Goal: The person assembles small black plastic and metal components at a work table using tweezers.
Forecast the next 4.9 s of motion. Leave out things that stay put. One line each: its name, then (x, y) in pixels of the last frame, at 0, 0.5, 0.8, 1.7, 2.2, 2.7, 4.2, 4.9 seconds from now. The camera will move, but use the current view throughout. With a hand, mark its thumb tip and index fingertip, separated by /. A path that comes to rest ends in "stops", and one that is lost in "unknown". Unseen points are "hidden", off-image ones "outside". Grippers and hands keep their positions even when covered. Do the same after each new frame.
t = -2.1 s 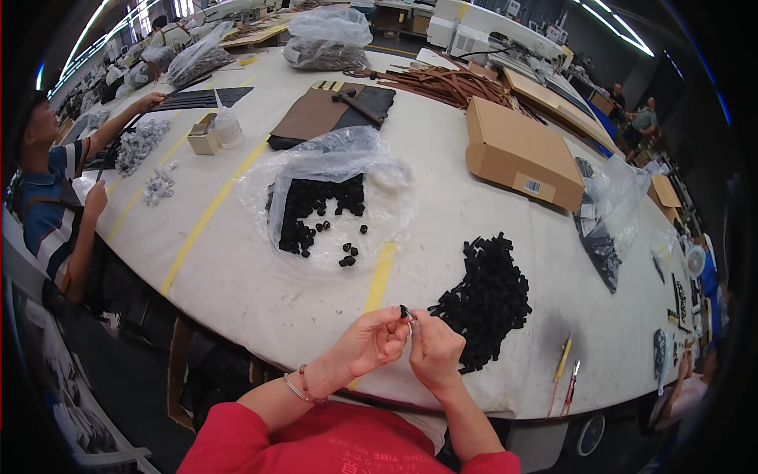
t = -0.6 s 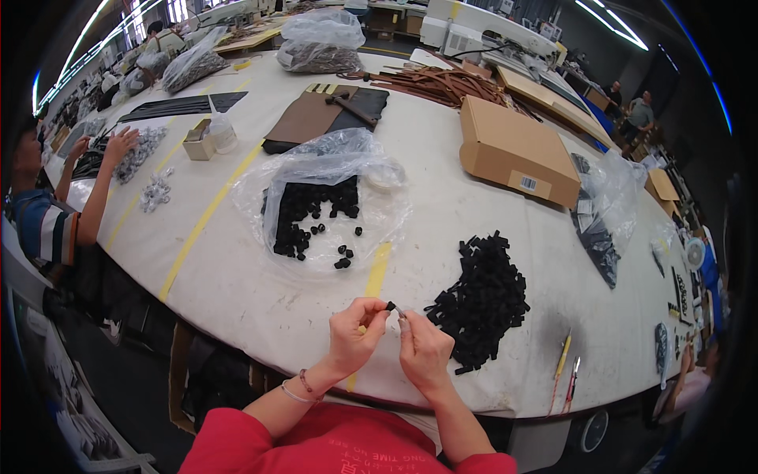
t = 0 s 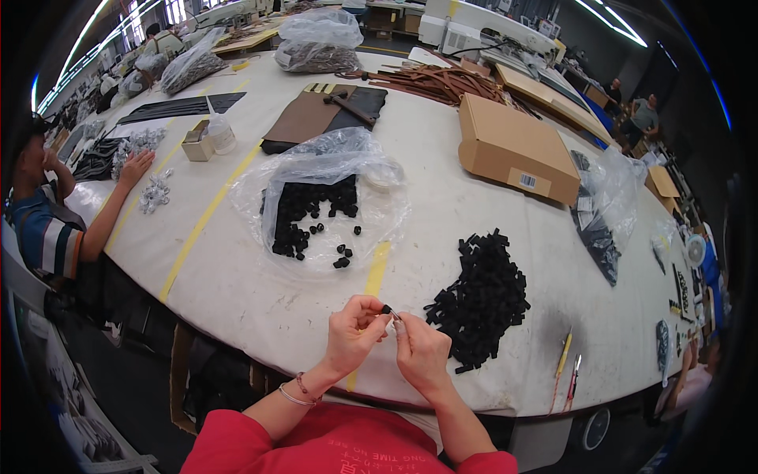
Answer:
metal tweezers: (396, 318) (393, 320) (390, 318) (426, 302) (442, 304) (427, 311) (398, 330) (422, 309)
small black loop: hidden hidden hidden (423, 304) (415, 312) (411, 319) (400, 324) (399, 327)
left hand: (384, 317)/(380, 309) (379, 311)/(376, 314) (378, 301)/(368, 308) (397, 307)/(394, 301) (407, 301)/(408, 305) (406, 308)/(410, 310) (399, 306)/(398, 316) (396, 329)/(391, 329)
right hand: (400, 324)/(400, 318) (397, 325)/(398, 318) (396, 323)/(400, 316) (435, 306)/(433, 298) (423, 311)/(420, 309) (418, 320)/(417, 320) (407, 323)/(412, 319) (404, 316)/(401, 317)

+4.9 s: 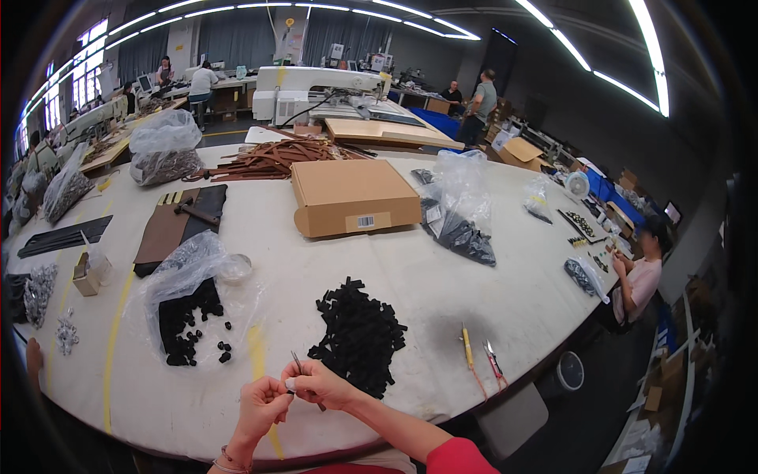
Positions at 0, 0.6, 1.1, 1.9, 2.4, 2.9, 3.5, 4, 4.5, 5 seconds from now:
metal tweezers: (301, 371) (286, 377) (301, 376) (293, 390) (297, 398) (290, 385) (289, 389) (298, 363) (300, 367) (308, 378)
small black loop: (290, 392) (284, 384) (279, 377) (273, 388) (278, 396) (277, 384) (272, 385) (199, 333) stops
small black loop: (293, 364) (293, 364) (293, 364) (293, 364) (293, 364) (293, 364) (293, 364) (300, 366) (281, 375) (289, 378)
left hand: (289, 394)/(285, 396) (277, 387)/(275, 388) (276, 379)/(280, 375) (273, 391)/(279, 384) (279, 396)/(284, 391) (277, 386)/(280, 381) (267, 385)/(280, 390) (248, 364)/(259, 366) (265, 373)/(272, 374) (274, 378)/(283, 388)
right hand: (287, 382)/(287, 384) (281, 382)/(286, 379) (296, 383)/(304, 389) (297, 393)/(298, 395) (302, 401)/(296, 402) (295, 389)/(294, 388) (293, 390)/(286, 382) (305, 365)/(306, 360) (289, 382)/(284, 370) (291, 380)/(293, 377)

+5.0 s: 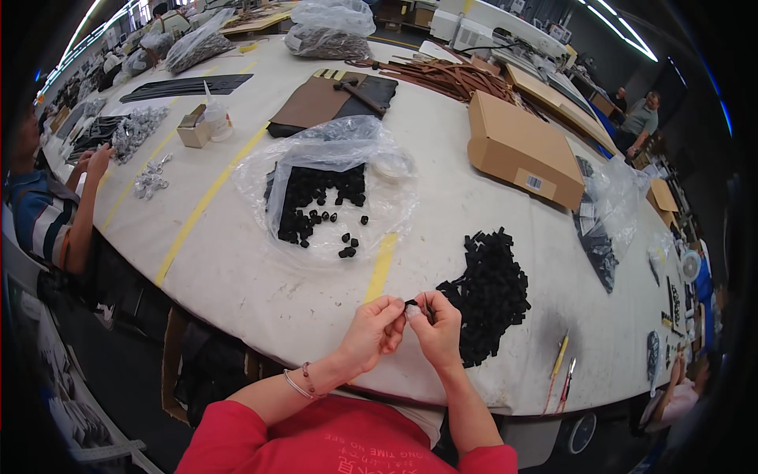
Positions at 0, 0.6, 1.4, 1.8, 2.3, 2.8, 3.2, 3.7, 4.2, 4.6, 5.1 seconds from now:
metal tweezers: (430, 314) (428, 309) (418, 338) (429, 319) (422, 321) (403, 319) (401, 317) (399, 332) (417, 312) (406, 318) (453, 306)
small black loop: (410, 305) (409, 305) (410, 319) (403, 329) (402, 316) (391, 306) (389, 309) (390, 323) (407, 305) (398, 316) hidden
left hand: (398, 299)/(401, 314) (402, 309)/(402, 321) (406, 318)/(406, 321) (398, 332)/(396, 331) (395, 317)/(393, 317) (385, 306)/(391, 302) (384, 310)/(393, 305) (383, 320)/(396, 320) (389, 308)/(396, 313) (388, 310)/(398, 324) (348, 249)/(362, 258)
right hand: (411, 308)/(414, 306) (412, 313)/(411, 311) (414, 323)/(417, 319) (410, 320)/(406, 315) (405, 320)/(410, 320) (399, 325)/(403, 327) (405, 325)/(398, 324) (405, 337)/(397, 338) (416, 315)/(412, 308) (413, 324)/(410, 308) (443, 312)/(446, 302)

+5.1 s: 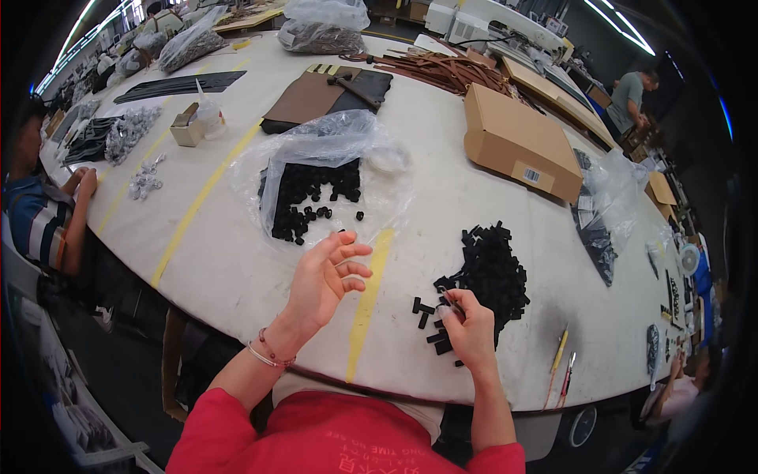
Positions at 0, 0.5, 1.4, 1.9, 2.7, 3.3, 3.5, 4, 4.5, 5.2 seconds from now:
metal tweezers: (451, 302) (426, 306) (414, 307) (395, 325) (413, 313) (393, 311) (404, 311) (402, 318) (398, 322) (404, 318)
small black loop: (417, 306) (416, 306) (400, 306) (396, 320) (392, 332) (385, 307) (394, 304) (391, 310) (390, 317) (395, 309)
left hand: (342, 247)/(357, 255) (420, 421)/(419, 421) (396, 312)/(395, 316) (391, 308)/(390, 314) (389, 330)/(385, 327) (382, 304)/(391, 297) (387, 303)/(396, 299) (384, 309)/(397, 306) (387, 315)/(399, 315) (382, 301)/(394, 316)
right hand: (441, 309)/(444, 298) (435, 311)/(438, 307) (408, 311)/(410, 306) (401, 322)/(405, 315) (397, 330)/(403, 328) (401, 320)/(396, 315) (413, 322)/(401, 318) (408, 326)/(398, 322) (404, 327)/(395, 325) (401, 324)/(399, 309)

